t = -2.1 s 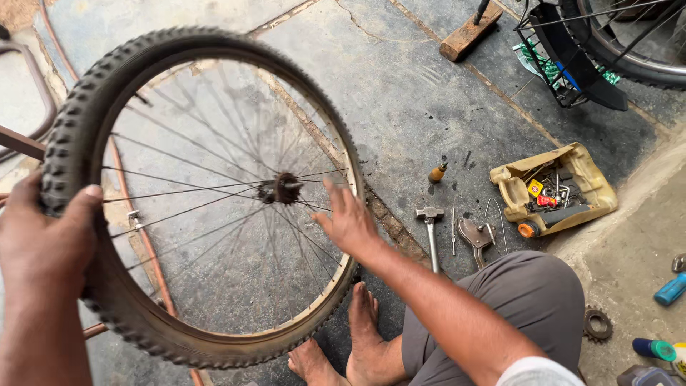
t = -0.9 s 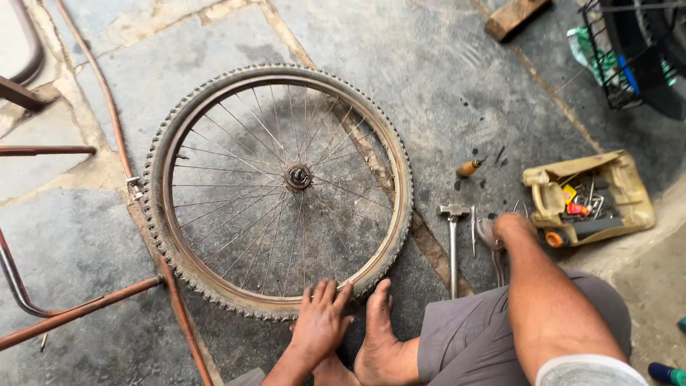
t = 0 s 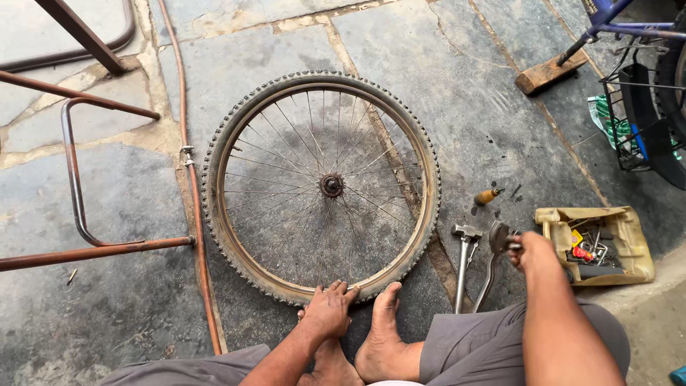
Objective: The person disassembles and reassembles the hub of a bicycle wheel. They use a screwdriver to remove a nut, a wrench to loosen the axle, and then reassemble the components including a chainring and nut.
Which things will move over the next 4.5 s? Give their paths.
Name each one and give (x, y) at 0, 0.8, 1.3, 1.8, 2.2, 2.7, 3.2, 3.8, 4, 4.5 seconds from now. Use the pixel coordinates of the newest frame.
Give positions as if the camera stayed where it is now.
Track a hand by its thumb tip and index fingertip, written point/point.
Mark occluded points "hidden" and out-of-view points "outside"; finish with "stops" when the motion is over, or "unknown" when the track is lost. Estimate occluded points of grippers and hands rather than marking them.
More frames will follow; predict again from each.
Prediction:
long-handled freewheel wrench: (495, 255) (345, 252) (326, 234) (319, 222) (319, 218) (317, 210) (319, 223) (318, 221) (318, 226) (313, 229)
left hand: (348, 324)/(354, 287) (380, 253)/(379, 238) (324, 260)/(322, 267) (314, 241)/(310, 249) (315, 241)/(317, 254) (314, 235)/(314, 246) (316, 237)/(314, 248) (316, 239)/(315, 248) (298, 239)/(291, 243) (223, 230)/(215, 238)
right hand: (517, 236)/(509, 239) (377, 264)/(372, 252) (341, 224)/(343, 210) (340, 212)/(342, 204) (327, 234)/(316, 210) (331, 224)/(309, 199) (331, 229)/(314, 201) (311, 190)/(313, 179) (328, 204)/(314, 189) (325, 205)/(343, 200)

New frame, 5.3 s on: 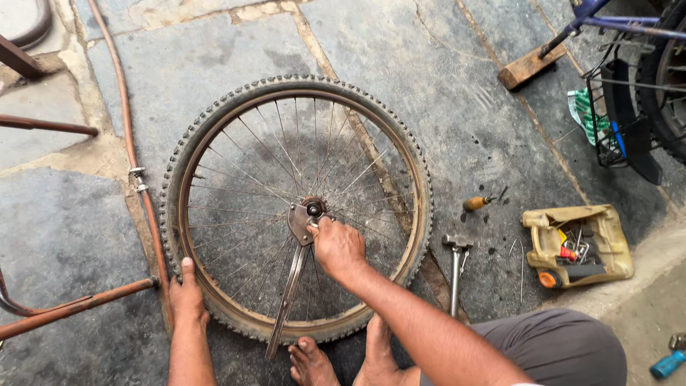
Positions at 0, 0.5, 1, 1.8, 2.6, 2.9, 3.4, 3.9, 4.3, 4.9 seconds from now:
long-handled freewheel wrench: (300, 251) (300, 252) (301, 252) (299, 250) (296, 253) (296, 253) (319, 251) (344, 234) (337, 236) (312, 222)
left hand: (185, 260)/(192, 265) (185, 261)/(190, 266) (196, 266)/(184, 269) (295, 287)/(284, 274) (294, 290)/(271, 268) (235, 278)/(211, 258) (266, 303)/(248, 293) (281, 297)/(265, 288) (235, 287)/(203, 268) (235, 283)/(213, 273)
right hand: (309, 228)/(326, 234) (311, 229)/(327, 234) (316, 230)/(328, 231) (332, 239)/(329, 228) (333, 254)/(342, 222) (321, 310)/(330, 305) (320, 308)/(327, 305) (393, 247)/(391, 253) (366, 277)/(377, 274) (317, 207)/(335, 199)

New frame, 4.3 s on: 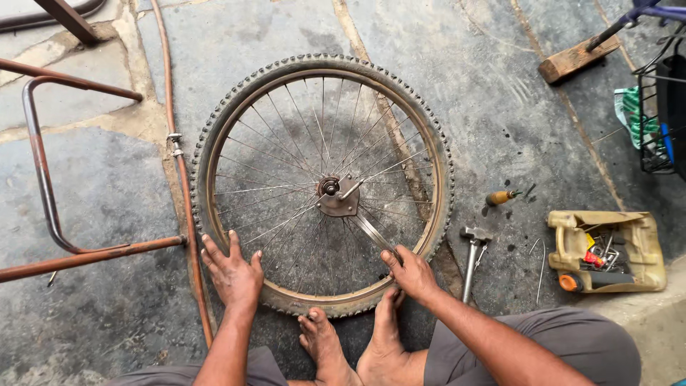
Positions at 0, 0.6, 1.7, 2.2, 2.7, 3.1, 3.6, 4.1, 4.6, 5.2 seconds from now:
bicycle wheel with knobby tire: (323, 186) (325, 187) (324, 200) (326, 204) (327, 205) (328, 198) (322, 202) (322, 191) stops
long-handled freewheel wrench: (359, 219) (336, 201) (363, 227) (359, 233) (353, 234) (352, 231) (362, 217) (371, 207) (339, 235) (342, 227)
left hand: (260, 255)/(233, 233) (259, 251)/(241, 240) (257, 252)/(240, 241) (259, 257)/(241, 246) (261, 254)/(245, 242) (257, 253)/(256, 238) (298, 291)/(293, 272) (305, 278)/(310, 274) (320, 279)/(312, 274) (363, 264)/(361, 262)
right hand: (383, 262)/(395, 262) (343, 188)/(361, 182) (417, 238)/(415, 238) (389, 263)/(389, 264) (358, 270)/(366, 268) (372, 264)/(378, 266) (389, 249)/(399, 241) (403, 237)/(415, 230) (347, 266)/(360, 242) (357, 213)/(370, 209)

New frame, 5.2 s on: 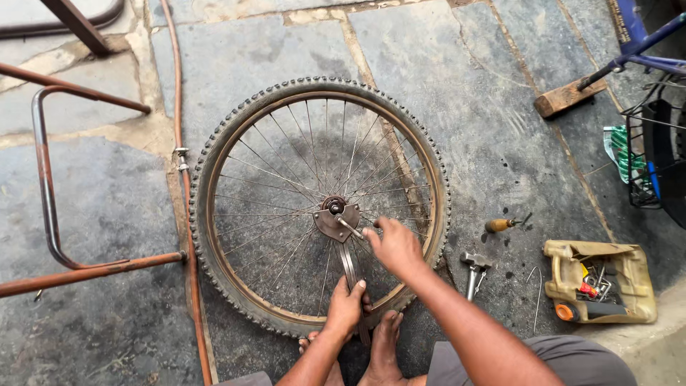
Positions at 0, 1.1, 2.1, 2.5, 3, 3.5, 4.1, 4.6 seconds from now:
long-handled freewheel wrench: (344, 248) (322, 183) (341, 255) (356, 266) (460, 307) (528, 321) stops
rusty toothed sprocket: (334, 206) (334, 206) (334, 206) (334, 206) (334, 206) (334, 206) (334, 206) (339, 219)
left hand: (364, 286)/(362, 284) (295, 149)/(300, 149) (364, 316)/(361, 306) (394, 352)/(384, 332) (422, 370)/(420, 365) (409, 344)/(413, 317) (324, 221)/(307, 207) (327, 207)/(318, 220)
right hand: (360, 236)/(373, 231) (363, 219)/(360, 197) (367, 266)/(373, 251) (369, 243)/(363, 239) (495, 302)/(491, 293) (571, 302)/(573, 302) (346, 224)/(348, 194) (338, 234)/(356, 196)

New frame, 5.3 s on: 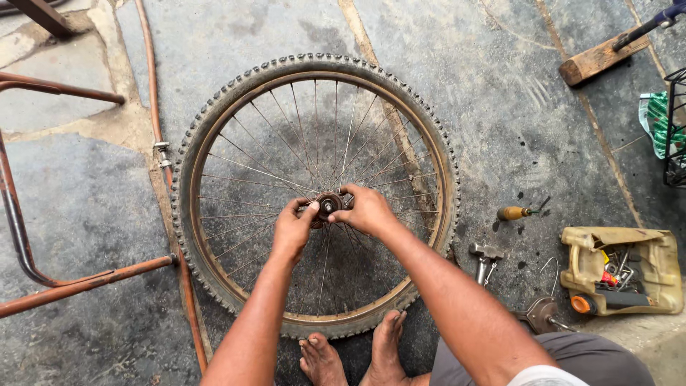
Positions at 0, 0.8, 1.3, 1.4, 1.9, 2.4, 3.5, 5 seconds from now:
metal lock ring nut: (329, 205) (330, 207) (324, 208) (325, 208) (324, 207) (328, 207) (327, 207) (436, 245)
rusty toothed sprocket: (328, 206) (329, 208) (317, 215) (318, 215) (318, 214) (323, 212) (322, 214) (328, 202)
left hand: (315, 198)/(314, 203) (316, 199)/(313, 205) (302, 208)/(310, 200) (304, 211)/(311, 200) (305, 216)/(309, 197) (305, 218)/(307, 197) (304, 220)/(308, 198) (300, 220)/(300, 195)
right hand: (324, 226)/(341, 191) (326, 226)/(345, 193) (331, 228)/(326, 195) (330, 222)/(327, 195) (328, 219)/(330, 200) (323, 221)/(339, 200) (330, 224)/(339, 202) (456, 236)/(437, 228)

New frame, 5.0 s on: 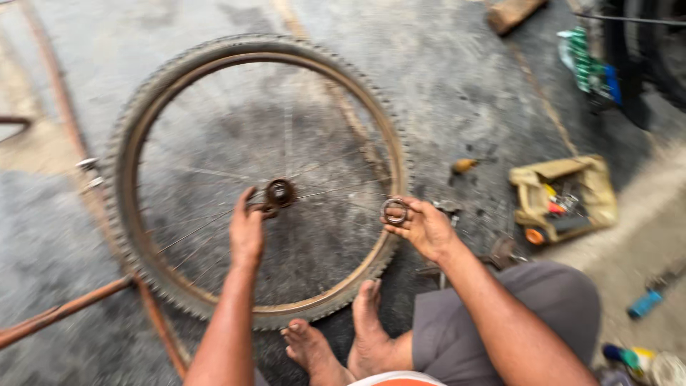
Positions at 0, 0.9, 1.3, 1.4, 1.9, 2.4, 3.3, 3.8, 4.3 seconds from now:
metal lock ring nut: (394, 211) (424, 183) (422, 190) stops
rusty toothed sprocket: (280, 193) (280, 193) (280, 193) (280, 193) (269, 192) (274, 201) (302, 253) stops
left hand: (256, 212)/(251, 187) (284, 263)/(274, 238) (256, 219)/(248, 208) (254, 210)/(247, 202) (258, 198)/(252, 190) (270, 216)/(255, 198) (295, 262)/(288, 247) (292, 264)/(281, 251) (287, 258)/(277, 251)
right hand: (411, 199)/(394, 195) (439, 171)/(429, 174) (405, 175)/(410, 166) (356, 188)/(356, 178) (285, 189)/(285, 178) (298, 205)/(294, 187) (304, 208)/(302, 195) (289, 194)/(286, 187) (287, 191)/(290, 189)

